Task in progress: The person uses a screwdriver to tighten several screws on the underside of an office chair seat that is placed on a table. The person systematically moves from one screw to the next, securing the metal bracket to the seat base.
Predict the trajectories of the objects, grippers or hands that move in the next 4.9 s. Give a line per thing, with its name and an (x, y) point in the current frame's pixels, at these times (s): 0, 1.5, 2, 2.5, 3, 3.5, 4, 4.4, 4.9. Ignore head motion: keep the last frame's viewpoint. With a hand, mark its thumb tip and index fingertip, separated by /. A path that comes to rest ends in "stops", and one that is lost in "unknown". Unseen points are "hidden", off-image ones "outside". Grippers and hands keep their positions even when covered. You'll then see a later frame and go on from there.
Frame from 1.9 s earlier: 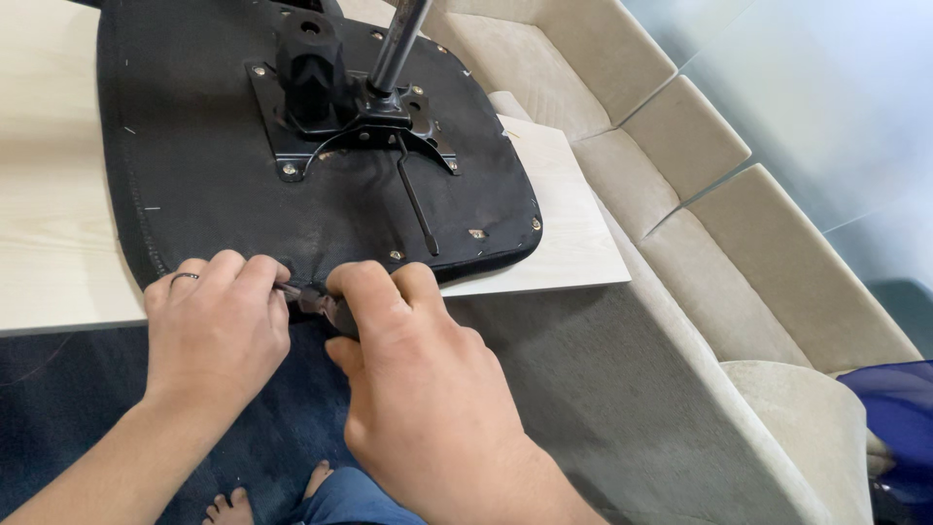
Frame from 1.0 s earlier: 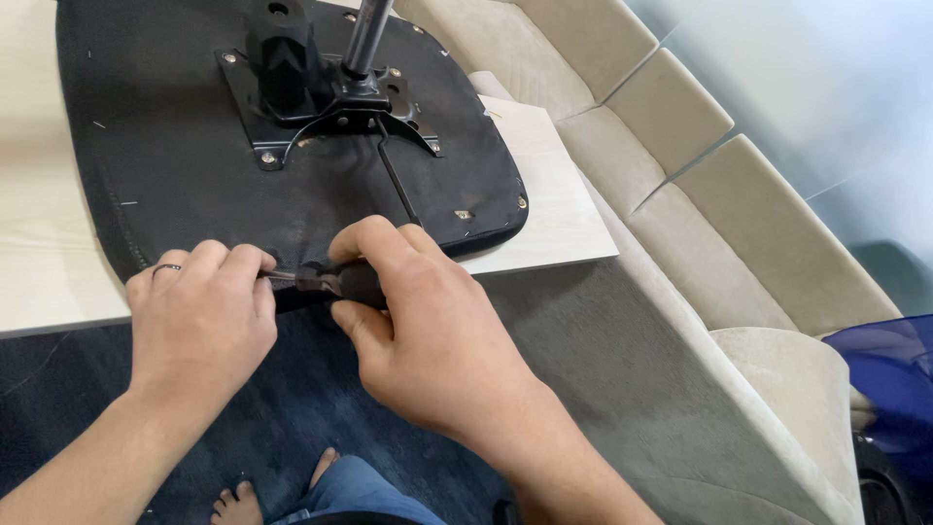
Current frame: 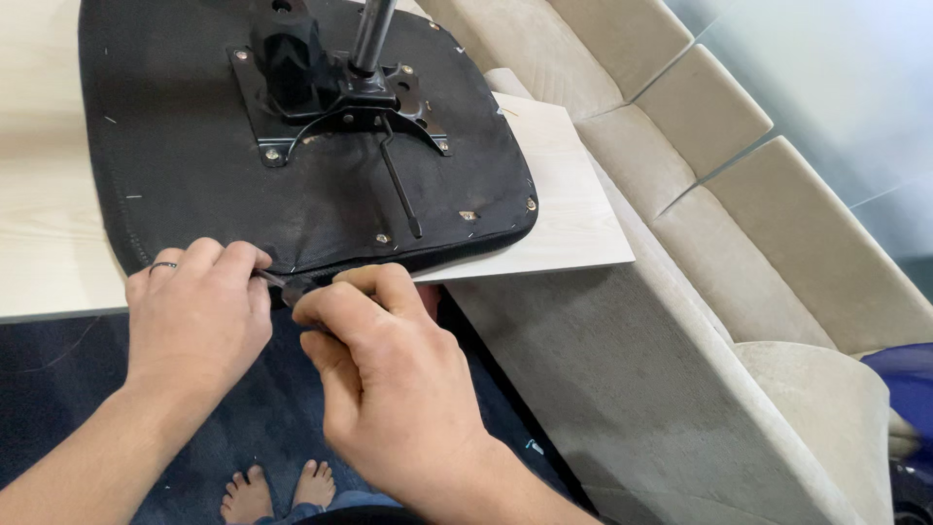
black-handled screwdriver: (299, 292) (321, 287) (294, 286) (335, 281) (314, 287) (329, 283) (307, 294) (313, 291) (309, 279)
left hand: (258, 281)/(256, 265) (255, 277)/(256, 265) (253, 272)/(256, 263) (248, 272)/(254, 264) (248, 277)/(251, 267) (300, 308)/(296, 265) (316, 304)/(299, 249) (286, 311)/(301, 265) (304, 299)/(308, 258)
right hand: (312, 349)/(307, 321) (333, 350)/(307, 313) (309, 349)/(316, 306) (336, 304)/(349, 265) (319, 324)/(328, 298) (313, 299)/(347, 267) (310, 333)/(311, 281) (296, 325)/(329, 276) (305, 317)/(327, 271)

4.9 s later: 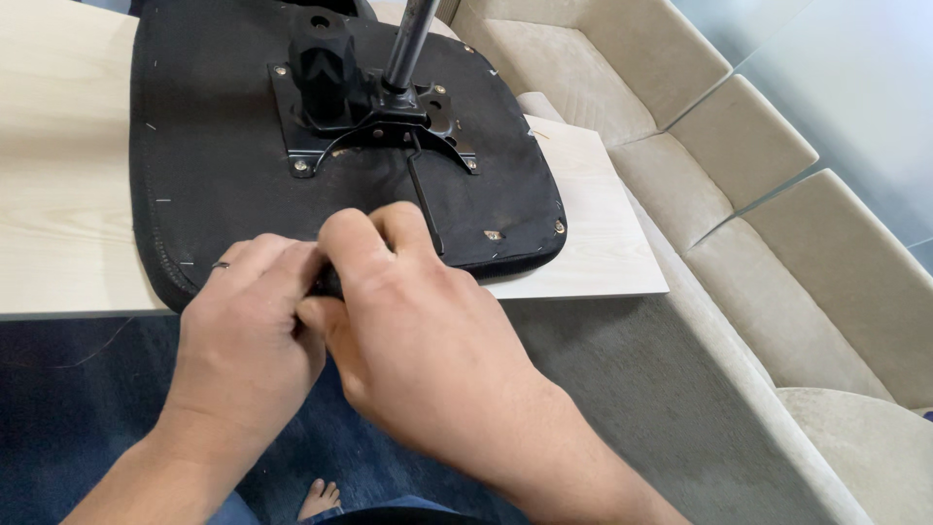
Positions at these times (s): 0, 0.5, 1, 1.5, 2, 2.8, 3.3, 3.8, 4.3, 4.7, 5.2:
black-handled screwdriver: (328, 280) (344, 282) (330, 271) (316, 259) (399, 208) (389, 196) (377, 178) (412, 160) (448, 183) (418, 302) (394, 329)
black office chair seat with metal bracket: (332, 133) (332, 133) (332, 133) (332, 133) (332, 133) (339, 131) (340, 130) (345, 123) (339, 113) stops
left hand: (324, 301)/(330, 260) (331, 307)/(340, 265) (343, 303)/(345, 259) (306, 278)/(324, 235) (162, 187)/(113, 148) (196, 193)/(125, 175) (188, 193)/(114, 172) (242, 230)/(161, 210) (274, 241)/(266, 201) (292, 251)/(294, 239) (291, 242)/(299, 226)
right hand: (321, 318)/(346, 273) (319, 300)/(366, 286) (352, 272)/(408, 286) (314, 285)/(340, 255) (484, 197)/(469, 208) (429, 214)/(439, 204) (409, 219)/(412, 200) (453, 199)/(452, 178) (482, 223)/(495, 202) (464, 343)/(473, 331) (438, 377)/(447, 369)

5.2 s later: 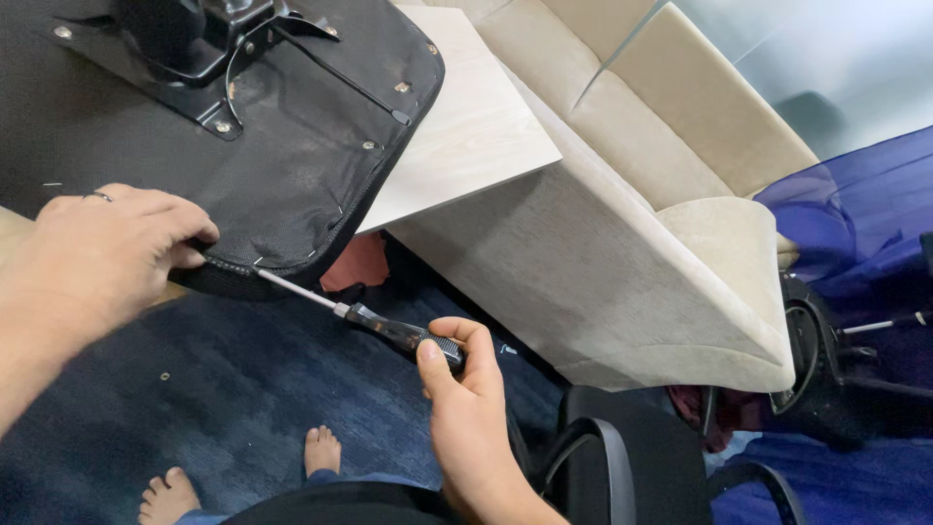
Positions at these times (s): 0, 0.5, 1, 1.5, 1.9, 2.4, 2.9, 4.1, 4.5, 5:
black-handled screwdriver: (362, 316) (341, 318) (345, 317) (307, 318) (279, 301) (255, 277) (258, 238) (223, 221) (228, 226) (234, 232)
left hand: (194, 259)/(195, 238) (192, 240)/(202, 231) (196, 246)/(205, 235) (191, 242)/(203, 228) (236, 267)/(249, 242) (215, 270)/(243, 258) (223, 257)/(233, 252) (200, 268)/(231, 257) (197, 271)/(220, 269) (213, 265)/(239, 263)
right hand: (423, 346)/(427, 335) (403, 342)/(406, 332) (400, 346)/(406, 337) (337, 372)/(368, 356) (297, 363)/(307, 330) (250, 318)/(267, 278) (279, 317)/(220, 267) (226, 222)/(229, 178) (207, 245)/(227, 210) (246, 215)/(273, 192)

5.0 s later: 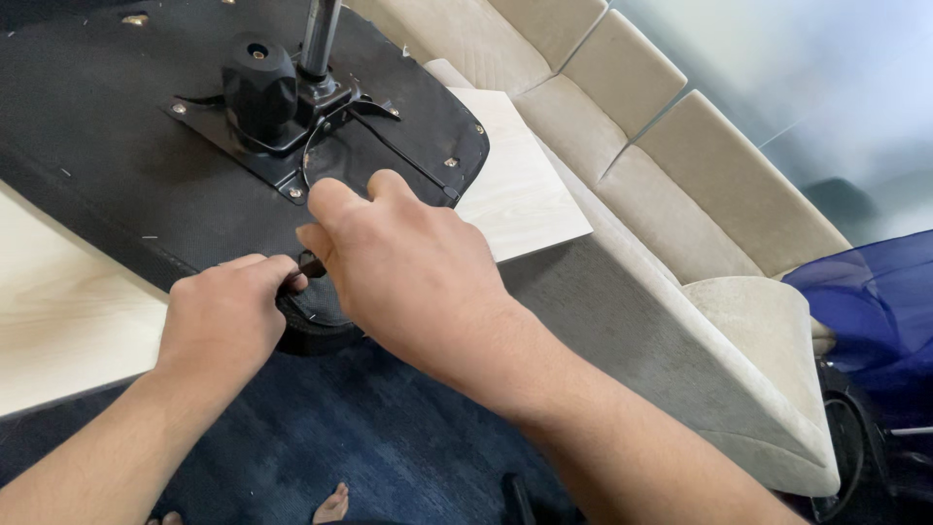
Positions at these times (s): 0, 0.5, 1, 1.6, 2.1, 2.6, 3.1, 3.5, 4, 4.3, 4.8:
black-handled screwdriver: (311, 262) (297, 271) (292, 265) (288, 261) (286, 265) (282, 283) (276, 304) (270, 321) (290, 305) (301, 307) (297, 288)
left hand: (272, 287)/(294, 287) (278, 287)/(295, 286) (279, 284)/(290, 285) (278, 284)/(293, 282) (273, 284)/(287, 286) (268, 288)/(286, 281) (297, 301)/(284, 317) (304, 314)/(306, 285) (302, 315)/(310, 271) (315, 318)/(319, 285) (293, 314)/(304, 278)
right hand: (322, 249)/(346, 230) (311, 254)/(335, 234) (305, 256)/(330, 229) (311, 257)/(300, 221) (315, 268)/(292, 241) (322, 295)/(310, 267) (295, 359)/(240, 308) (275, 347)/(268, 297) (297, 339)/(302, 289) (278, 337)/(326, 303) (276, 311)/(327, 290)

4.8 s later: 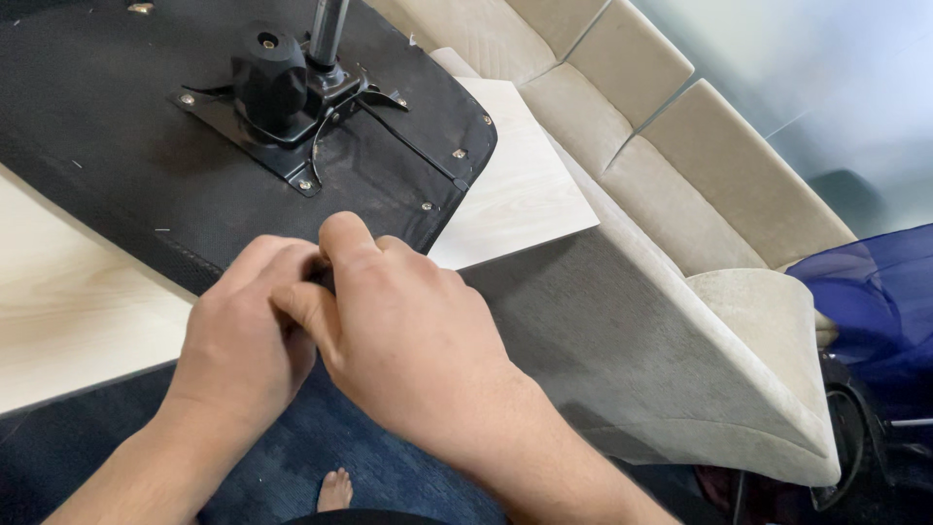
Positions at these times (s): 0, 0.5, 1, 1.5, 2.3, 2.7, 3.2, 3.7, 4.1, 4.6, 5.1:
black-handled screwdriver: (324, 277) hidden hidden hidden (313, 273) (330, 279) (313, 269) (325, 283) (333, 292) (317, 284) (331, 256)
left hand: (314, 305)/(325, 268) (310, 307)/(292, 269) (327, 298)/(330, 250) (322, 298)/(322, 249) (313, 290)/(330, 258) (320, 281)/(317, 216) (301, 285)/(312, 240) (309, 286)/(312, 243) (308, 291)/(313, 244) (306, 291)/(318, 246) (314, 286)/(314, 243)
right hand: (305, 300)/(352, 279) (275, 296)/(311, 276) (317, 278)/(326, 265) (306, 260)/(345, 263) (325, 280)/(331, 240) (362, 317)/(341, 277) (383, 317)/(329, 268) (338, 384)/(321, 294) (365, 378)/(333, 321) (343, 421)/(298, 311) (368, 288)/(343, 235)

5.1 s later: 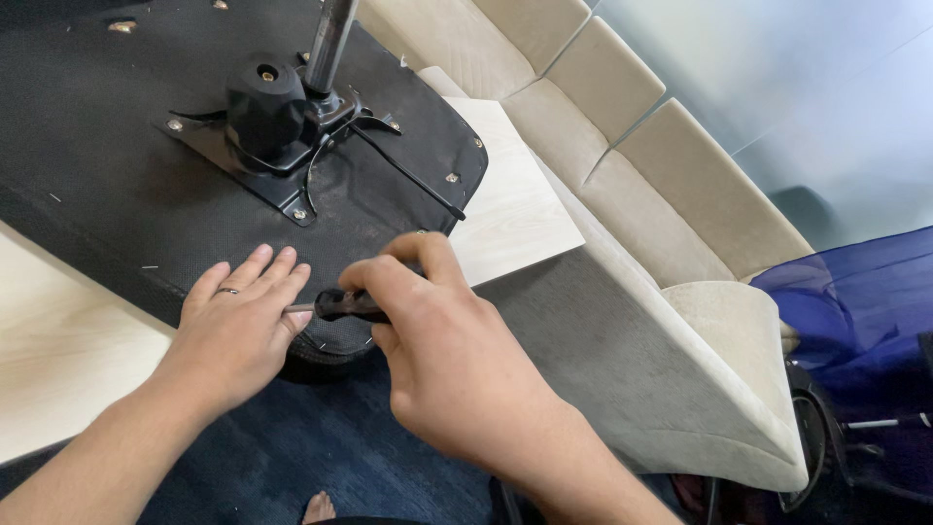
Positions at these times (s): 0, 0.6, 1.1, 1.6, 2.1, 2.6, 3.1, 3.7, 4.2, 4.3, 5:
black-handled screwdriver: (337, 303) (317, 344) (315, 339) (325, 326) (342, 338) (348, 322) (359, 277) (359, 273) (355, 273) (354, 279) (354, 295)
right hand: (375, 335)/(348, 281) (359, 428)/(320, 366) (349, 419)/(332, 339) (336, 356)/(349, 322) (356, 373)/(361, 323) (365, 343)/(373, 303) (391, 262)/(401, 242) (392, 275)/(389, 229) (377, 269)/(384, 237) (390, 282)/(376, 236) (397, 304)/(374, 264)

